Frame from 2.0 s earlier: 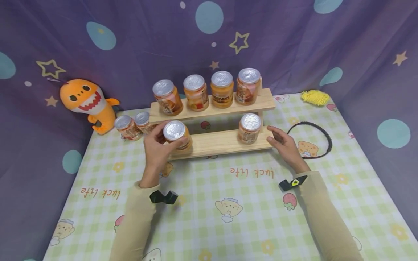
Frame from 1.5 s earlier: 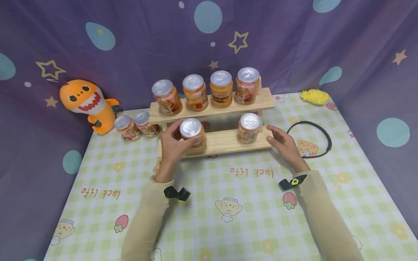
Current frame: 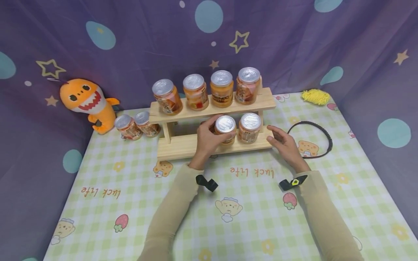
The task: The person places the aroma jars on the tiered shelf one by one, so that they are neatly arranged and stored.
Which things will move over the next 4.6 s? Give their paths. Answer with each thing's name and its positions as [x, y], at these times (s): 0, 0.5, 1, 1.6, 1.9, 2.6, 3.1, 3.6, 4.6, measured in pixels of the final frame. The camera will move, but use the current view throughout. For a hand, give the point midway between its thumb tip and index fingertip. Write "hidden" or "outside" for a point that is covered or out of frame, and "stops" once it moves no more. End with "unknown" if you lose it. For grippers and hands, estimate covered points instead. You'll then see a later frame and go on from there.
left hand: [225, 123] [226, 124] [219, 123] [184, 122] [166, 124] [123, 126] [113, 128] [115, 127] [122, 119]

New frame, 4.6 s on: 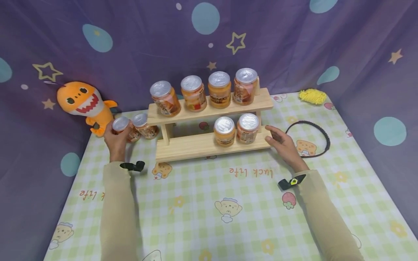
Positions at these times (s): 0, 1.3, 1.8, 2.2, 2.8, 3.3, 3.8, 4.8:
pinkish-orange jar with silver lid: [125, 130] [118, 140] [120, 143] [125, 143] [142, 143] [164, 138] [182, 135] [200, 136]
left hand: [120, 121] [111, 131] [114, 134] [119, 134] [137, 135] [159, 130] [179, 126] [199, 129]

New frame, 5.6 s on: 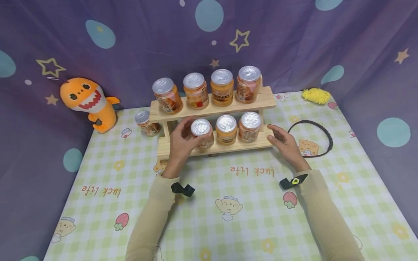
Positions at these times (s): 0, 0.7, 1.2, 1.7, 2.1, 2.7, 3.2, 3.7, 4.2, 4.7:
pinkish-orange jar with silver lid: [148, 123] [148, 123] [148, 123] [148, 123] [147, 124] [147, 123] [143, 126] [133, 131] [130, 136] [137, 138]
left hand: [196, 126] [151, 125] [128, 122] [135, 119] [139, 117] [141, 116] [137, 119] [128, 124] [126, 128] [133, 130]

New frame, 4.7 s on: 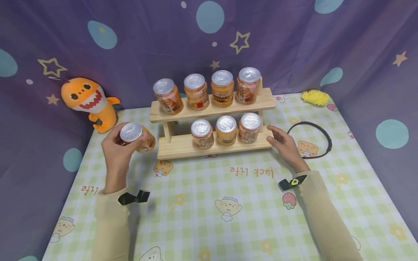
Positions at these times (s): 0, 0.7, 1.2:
pinkish-orange jar with silver lid: [138, 137] [160, 135] [173, 136]
left hand: [134, 130] [157, 128] [171, 129]

